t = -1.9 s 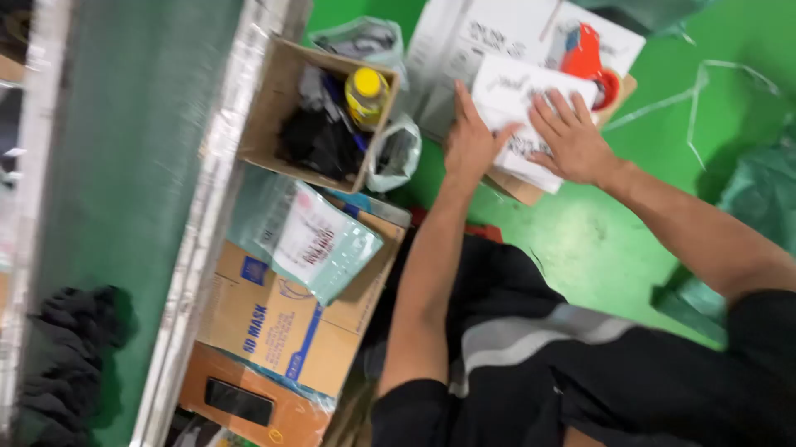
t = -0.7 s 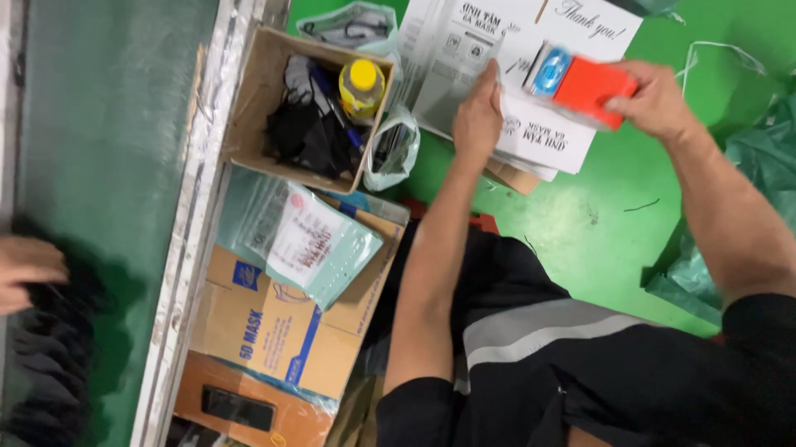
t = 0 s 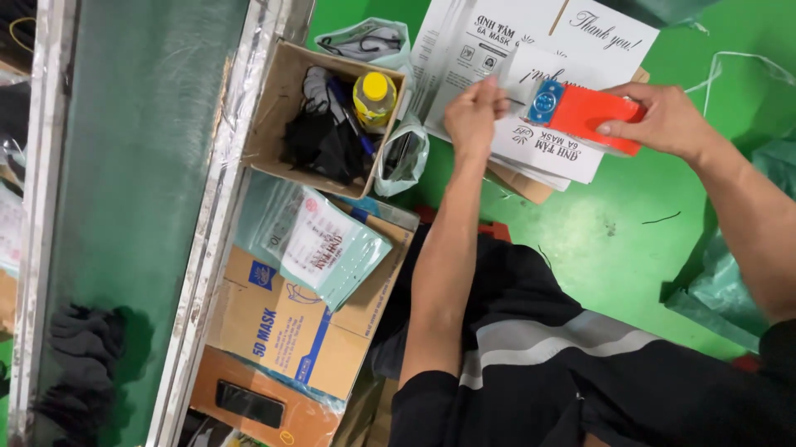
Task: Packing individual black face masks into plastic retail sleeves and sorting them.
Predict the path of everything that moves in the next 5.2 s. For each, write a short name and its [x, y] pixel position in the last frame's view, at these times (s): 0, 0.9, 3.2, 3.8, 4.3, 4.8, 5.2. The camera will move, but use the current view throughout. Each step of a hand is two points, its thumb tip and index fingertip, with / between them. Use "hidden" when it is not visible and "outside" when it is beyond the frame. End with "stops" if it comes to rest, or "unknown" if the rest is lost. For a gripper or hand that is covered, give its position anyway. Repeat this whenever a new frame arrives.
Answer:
red tape dispenser: [587, 114] [574, 105] [706, 97] [664, 157] [602, 157] [634, 138] [589, 128]
white printed cardboard box: [547, 118] [559, 107] [539, 87] [539, 87] [539, 87] [539, 87] [504, 33]
black triangular fabric scrap: hidden hidden hidden [544, 96] [518, 91] stops
left hand: [491, 78]/[497, 81] [520, 135]/[509, 57] [369, 75]/[365, 76] [569, 109]/[598, 131] [539, 131]/[550, 132] [453, 41]/[453, 43] [436, 62]/[413, 35]
right hand: [603, 132]/[609, 99] [594, 116]/[600, 87] [748, 97]/[728, 90] [705, 173]/[698, 140] [628, 173]/[635, 132] [648, 149]/[660, 121] [580, 129]/[595, 111]

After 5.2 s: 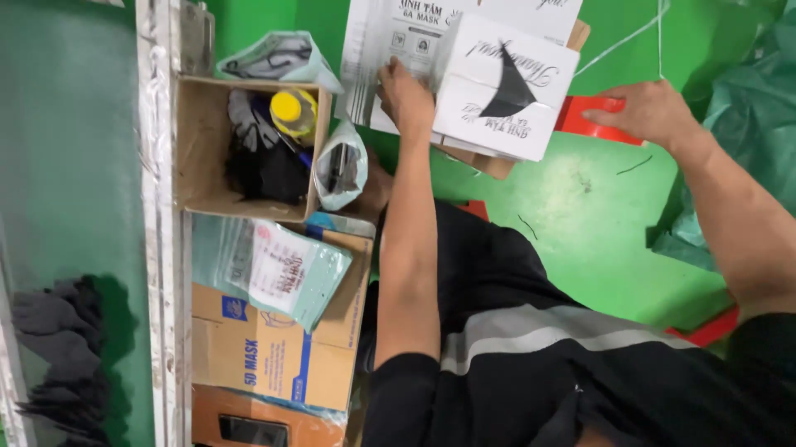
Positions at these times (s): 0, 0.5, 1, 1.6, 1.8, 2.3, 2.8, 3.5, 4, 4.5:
red tape dispenser: [597, 118] [604, 107] [563, 128] [626, 134] [601, 178] [711, 29] [647, 17] [603, 34] [621, 49] [599, 87]
white printed cardboard box: [504, 87] [483, 84] [538, 95] hidden hidden hidden hidden hidden hidden hidden
black triangular fabric scrap: [509, 89] [509, 89] [527, 64] hidden hidden hidden hidden hidden hidden hidden
white printed cardboard box: hidden hidden [455, 62] [497, 69] [492, 73] [557, 78] [549, 84] [513, 76] [524, 90] [536, 77]
left hand: [419, 77]/[390, 54] [562, 130]/[545, 124] [493, 39]/[461, 17] [463, 133]/[453, 106] [472, 155]/[470, 134] [538, 131]/[537, 119] [516, 115]/[504, 111] [499, 166]/[485, 114] [497, 140]/[483, 110] [504, 91]/[435, 72]
right hand: [587, 118]/[599, 94] [605, 93]/[611, 106] [577, 102]/[565, 93] [661, 131]/[641, 108] [630, 168]/[613, 155] [701, 37]/[695, 13] [606, 44]/outside [534, 106]/[627, 22] [532, 110]/[641, 45] [572, 114]/[632, 77]

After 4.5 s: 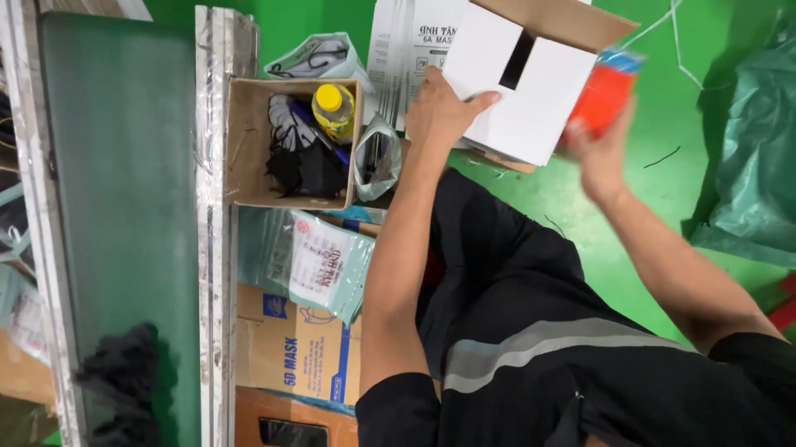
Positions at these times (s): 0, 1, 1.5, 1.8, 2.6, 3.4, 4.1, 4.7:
red tape dispenser: [603, 97] [582, 103] [575, 107] [556, 100] [535, 110] [702, 161] [635, 133] [586, 113]
white printed cardboard box: [522, 77] [513, 104] [500, 121] [500, 121] [518, 142] [528, 120] [491, 92] [585, 42]
left hand: [500, 96]/[435, 77] [489, 73]/[454, 91] [499, 69]/[510, 68] [441, 61]/[449, 64] [478, 156]/[457, 94] [487, 145]/[483, 61] [537, 149]/[559, 112] [505, 112]/[498, 66]
right hand: [576, 123]/[638, 87] [604, 114]/[593, 95] [590, 119]/[588, 95] [569, 107]/[577, 92] [562, 100]/[561, 94] [742, 159]/[737, 138] [621, 110]/[653, 111] [637, 89]/[653, 82]

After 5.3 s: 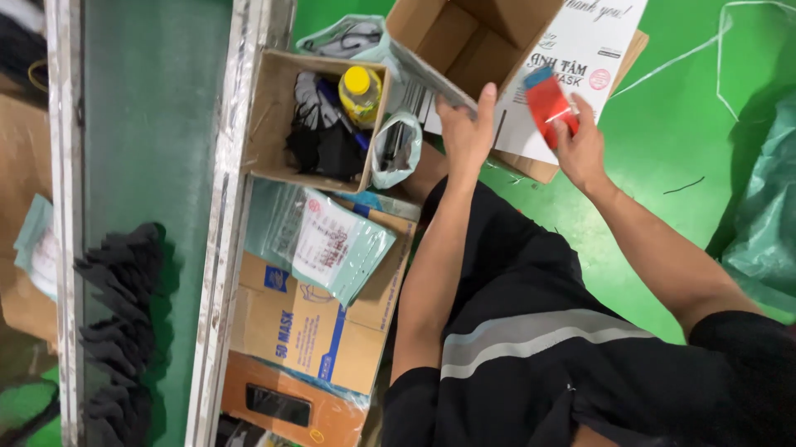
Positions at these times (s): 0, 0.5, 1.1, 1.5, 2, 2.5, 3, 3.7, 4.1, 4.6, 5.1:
red tape dispenser: [550, 109] [599, 42] [601, 33] stops
white printed cardboard box: [473, 43] outside [510, 5] stops
stack of black face masks: hidden hidden [145, 175] [344, 360] [328, 376] [317, 375] [321, 377] [324, 386] [313, 375] [311, 368] [321, 357]
left hand: [496, 88]/[441, 88] [509, 167]/[487, 121] [150, 128]/[158, 133] [347, 374]/[312, 370] [350, 373]/[301, 387] [343, 372]/[293, 393] [339, 379]/[301, 399] [302, 418]/[296, 406] [342, 371]/[300, 384] [333, 367]/[313, 375] [324, 380]/[302, 364]
right hand: [555, 126]/[568, 99] [571, 99]/[582, 59] [538, 176]/[538, 154] [348, 341]/[298, 342] [347, 382]/[281, 379] [339, 377]/[278, 363] [334, 365]/[304, 368] [325, 387]/[305, 396] [330, 375]/[265, 376] [348, 377]/[293, 370] [356, 279]/[348, 283]

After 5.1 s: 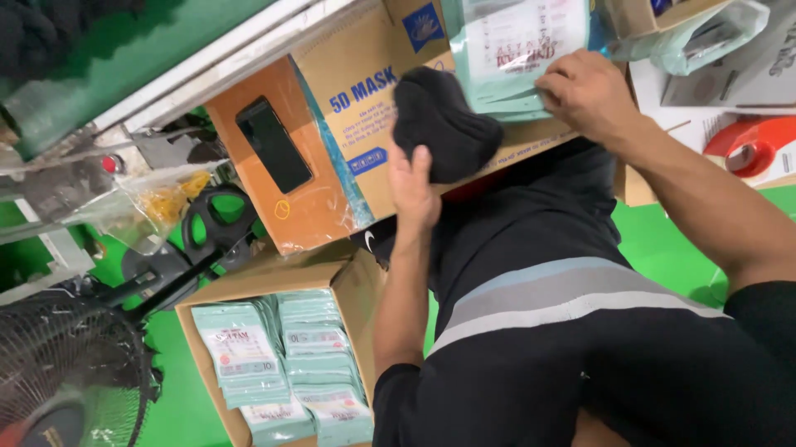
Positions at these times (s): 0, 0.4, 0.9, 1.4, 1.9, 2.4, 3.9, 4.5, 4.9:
stack of black face masks: [444, 124] [494, 138] [509, 133] [505, 66] hidden hidden [382, 173] [352, 135] [352, 135]
mint-green plastic retail sleeve: [522, 47] [481, 47] [476, 46] [501, 34] [453, 169] [470, 191] [370, 156] [347, 126] [347, 126]
left hand: [426, 146]/[404, 113] [473, 146]/[475, 140] [484, 146]/[469, 124] [406, 135]/[447, 127] [467, 188]/[465, 178] [449, 212]/[439, 203] [343, 172]/[305, 168] [470, 349]/[480, 317] outside/[684, 409]
right hand: [545, 94]/[543, 87] [515, 66]/[525, 67] [517, 119]/[517, 72] [493, 124]/[485, 102] [484, 177]/[473, 146] [497, 178]/[478, 176] [408, 112]/[414, 66] [527, 133]/[518, 67] [525, 118]/[507, 65]

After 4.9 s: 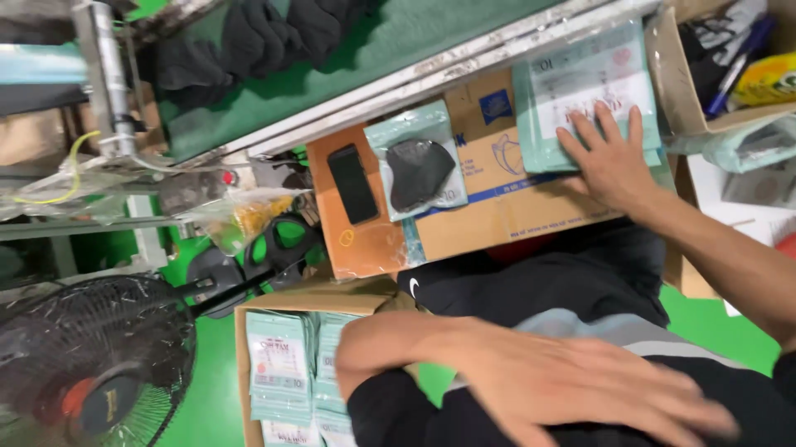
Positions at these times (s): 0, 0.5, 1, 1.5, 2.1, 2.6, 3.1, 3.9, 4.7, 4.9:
stack of black face masks: [326, 19] outside [513, 86] [465, 213] [471, 203] [471, 198] [533, 188] [525, 190] [526, 184] [509, 203]
mint-green plastic retail sleeve: [591, 93] [591, 93] [591, 93] [591, 93] [591, 93] [578, 121] [532, 131] [571, 122] [536, 158] [512, 197]
left hand: outside/[682, 437] [389, 9]/outside [477, 108]/[493, 72] [480, 241]/[437, 189] [479, 234]/[453, 196] [454, 214]/[449, 201] [516, 193]/[523, 185] [506, 213]/[499, 188] [489, 208]/[482, 192] [474, 214]/[474, 207]
right hand: [570, 184]/[559, 136] [534, 216]/[532, 190] [548, 200]/[571, 155] [496, 235]/[478, 172] [486, 242]/[492, 160] [615, 144]/[609, 139] [560, 177]/[559, 169] [555, 165]/[557, 133] [500, 247]/[490, 229] [526, 265]/[518, 229]

